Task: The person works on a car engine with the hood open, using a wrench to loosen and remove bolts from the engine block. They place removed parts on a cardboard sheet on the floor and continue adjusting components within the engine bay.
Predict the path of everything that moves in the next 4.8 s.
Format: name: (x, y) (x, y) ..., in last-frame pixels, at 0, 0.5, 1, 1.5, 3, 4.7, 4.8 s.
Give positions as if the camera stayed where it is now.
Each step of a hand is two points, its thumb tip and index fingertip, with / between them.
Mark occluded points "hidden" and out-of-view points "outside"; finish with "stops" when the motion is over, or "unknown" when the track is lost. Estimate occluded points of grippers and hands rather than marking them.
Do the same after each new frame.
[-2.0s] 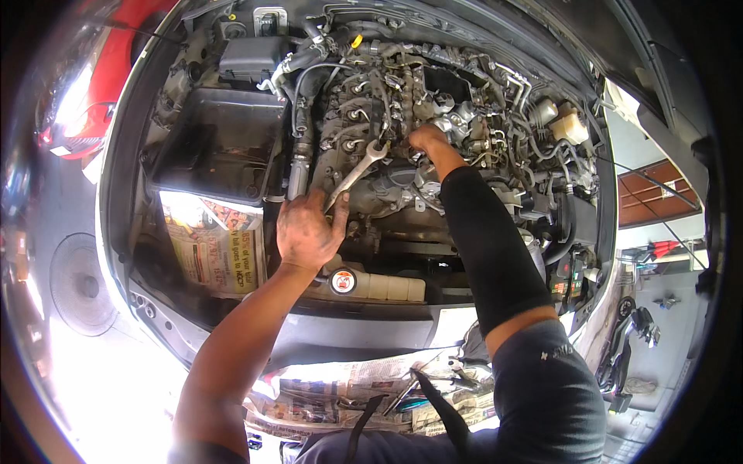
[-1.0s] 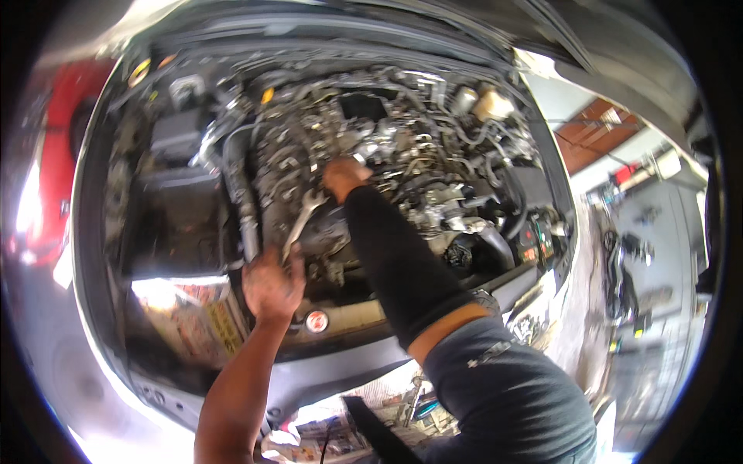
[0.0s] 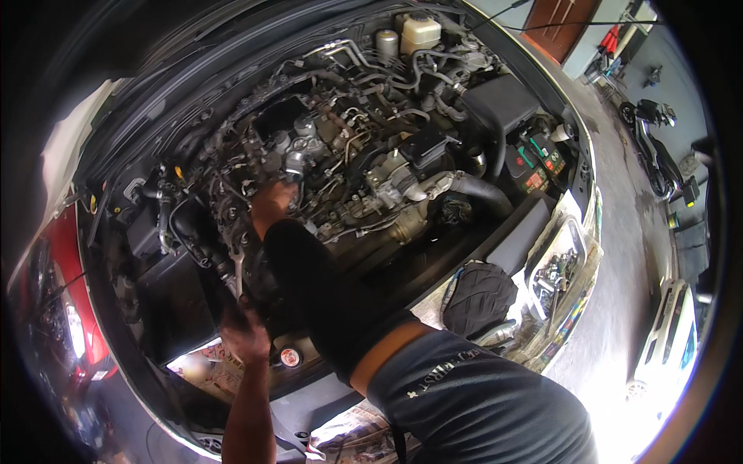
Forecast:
right hand: (261, 200)/(266, 192) (270, 197)/(276, 192) (273, 194)/(277, 192) (274, 204)/(279, 193) (281, 202)/(287, 188) (291, 200)/(295, 190) (289, 199)/(295, 192)

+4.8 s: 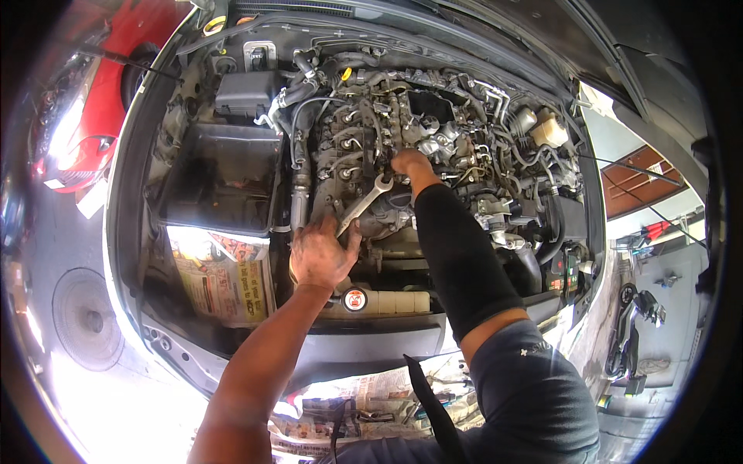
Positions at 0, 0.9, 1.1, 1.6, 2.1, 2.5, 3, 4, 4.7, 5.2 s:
silver open-end wrench: (363, 202) (344, 191) (342, 187) (342, 190) (339, 189) (338, 192) (338, 190) (340, 188) (375, 374) (362, 379)
small black part: hidden (451, 227) (442, 227) (442, 223) (443, 221) (443, 221) (445, 221) (448, 222) (517, 340) (502, 377)
left hand: (355, 224)/(335, 229) (338, 216)/(319, 225) (335, 213)/(317, 225) (335, 211)/(315, 223) (333, 212)/(312, 222) (332, 212)/(314, 221) (332, 212)/(313, 221) (334, 210)/(314, 223) (357, 392)/(346, 393) (333, 395)/(337, 389)
right hand: (397, 166)/(401, 164) (440, 222)/(445, 220) (435, 219)/(441, 218) (433, 216)/(437, 217) (433, 217)/(435, 220) (433, 215)/(435, 217) (436, 214)/(440, 214) (438, 215)/(439, 218) (507, 337)/(509, 335) (494, 380)/(498, 374)

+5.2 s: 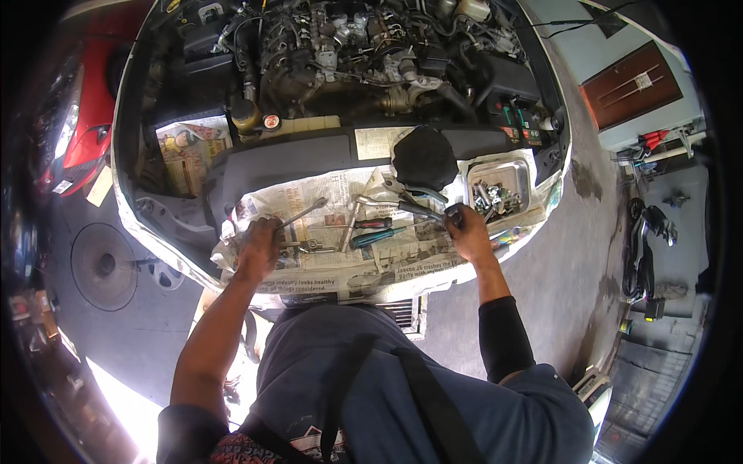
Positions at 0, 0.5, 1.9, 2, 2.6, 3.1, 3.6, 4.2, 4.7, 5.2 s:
silver open-end wrench: (301, 215) (282, 232) (276, 239) (277, 239) (267, 234) hidden hidden hidden hidden hidden
ratchet wrench with black handle: (402, 205) (402, 205) (402, 205) (402, 205) (360, 216) (334, 59) (349, 37) (348, 35) stops
small black part: (455, 217) (427, 230) (426, 243) (424, 242) hidden hidden hidden hidden hidden hidden
left hand: (276, 233)/(277, 224) (253, 241)/(255, 227) (244, 247)/(244, 244) (243, 249)/(245, 245) (261, 246)/(259, 242) (266, 121)/(257, 115) (260, 126)/(250, 116) (261, 125)/(252, 118) (259, 128)/(250, 123) (257, 125)/(248, 124)
right hand: (446, 220)/(451, 215) (416, 237)/(422, 230) (414, 248)/(419, 243) (412, 245)/(417, 239) (346, 224)/(346, 218) (331, 63)/(334, 62) (343, 37)/(354, 35) stops

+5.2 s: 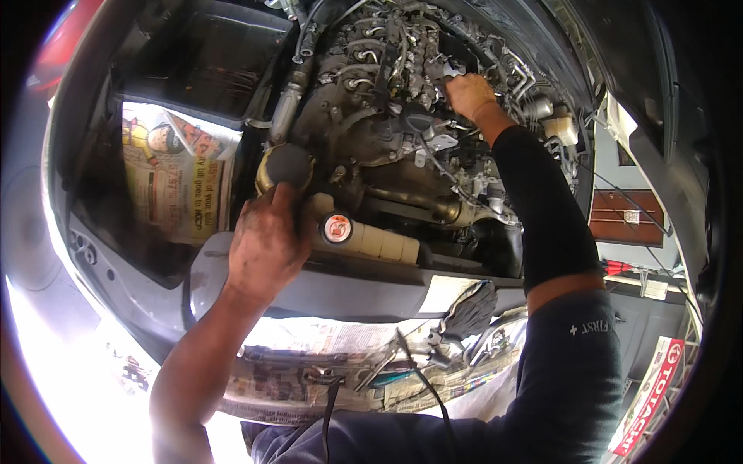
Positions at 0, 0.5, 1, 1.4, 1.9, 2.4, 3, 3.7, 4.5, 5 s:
ratchet wrench with black handle: (448, 85) (438, 81) (403, 323) (397, 339) (419, 334) (430, 333) (411, 364) (391, 372) stops
chrome socket: hidden hidden (378, 305) hidden hidden hidden hidden (379, 408) (302, 362) hidden
left hand: (307, 211)/(291, 202) (307, 213)/(294, 207) (307, 195)/(288, 182) (330, 323)/(331, 312) (309, 326)/(309, 313) (300, 351)/(285, 338) (295, 343)/(292, 338) (368, 411)/(378, 402) (300, 365)/(307, 358) (314, 357)/(323, 350)
right hand: (453, 93)/(456, 96) (437, 79)/(447, 85) (396, 329)/(403, 315) (391, 355)/(400, 340) (418, 359)/(426, 337) (433, 356)/(430, 343) (428, 378)/(406, 376) (418, 403)/(386, 385) (408, 380)/(396, 366) (409, 381)/(398, 379)

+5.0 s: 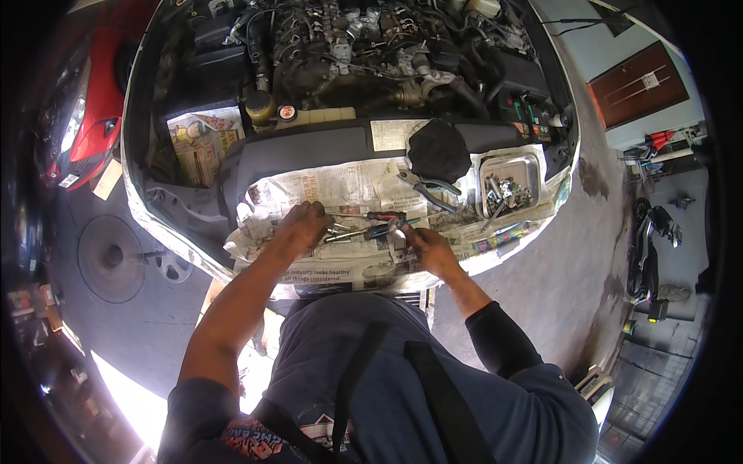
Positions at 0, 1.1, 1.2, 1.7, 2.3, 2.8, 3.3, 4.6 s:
ratchet wrench with black handle: (401, 232) (411, 250) (408, 246) (386, 217) (363, 173) (342, 11) (332, 20) (372, 64)
steel socket extension bar: (346, 234) (350, 233) (348, 235) (355, 214) (317, 166) (322, 20) hidden (335, 55)
left hand: (324, 232)/(330, 224) (322, 234)/(334, 230) (323, 236)/(328, 225) (340, 208)/(348, 200) (322, 169)/(340, 175) (287, 102)/(274, 94) (292, 109)/(281, 100) (341, 76)/(336, 67)
right hand: (405, 226)/(411, 244) (417, 250)/(411, 247) (414, 245)/(406, 247) (392, 197)/(374, 204) (357, 167)/(360, 168) (331, 16)/outside (332, 27)/(332, 18) (357, 48)/(356, 60)

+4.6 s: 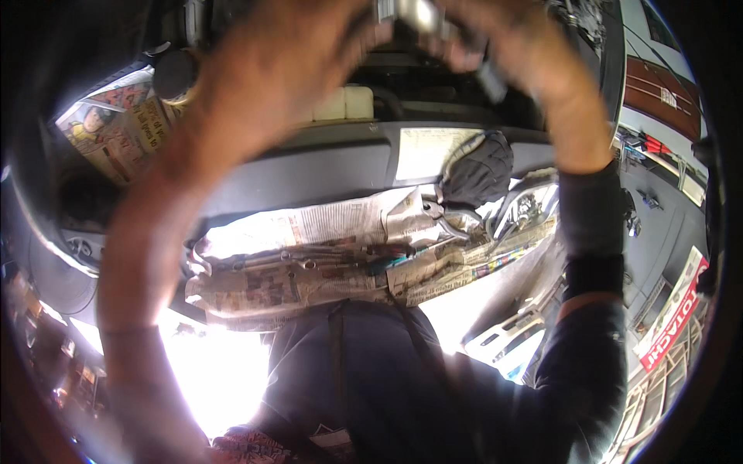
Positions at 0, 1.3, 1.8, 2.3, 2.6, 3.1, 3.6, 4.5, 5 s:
ratchet wrench with black handle: (450, 35) (492, 203) (464, 263) (435, 353) (427, 327) (431, 254) outside outside outside
steel socket extension bar: (389, 9) hidden hidden (399, 319) (383, 319) (369, 238) hidden hidden hidden
left hand: (370, 38)/(358, 8) (272, 289)/(272, 279) (398, 332)/(418, 327) (396, 334)/(381, 319) (383, 337)/(368, 316) (366, 251)/(360, 268) outside outside outside
right hand: outside/(410, 4) (506, 202)/(508, 193) (452, 280)/(455, 254) (460, 329)/(419, 339) (435, 307)/(398, 306) (403, 222)/(371, 211) outside outside outside

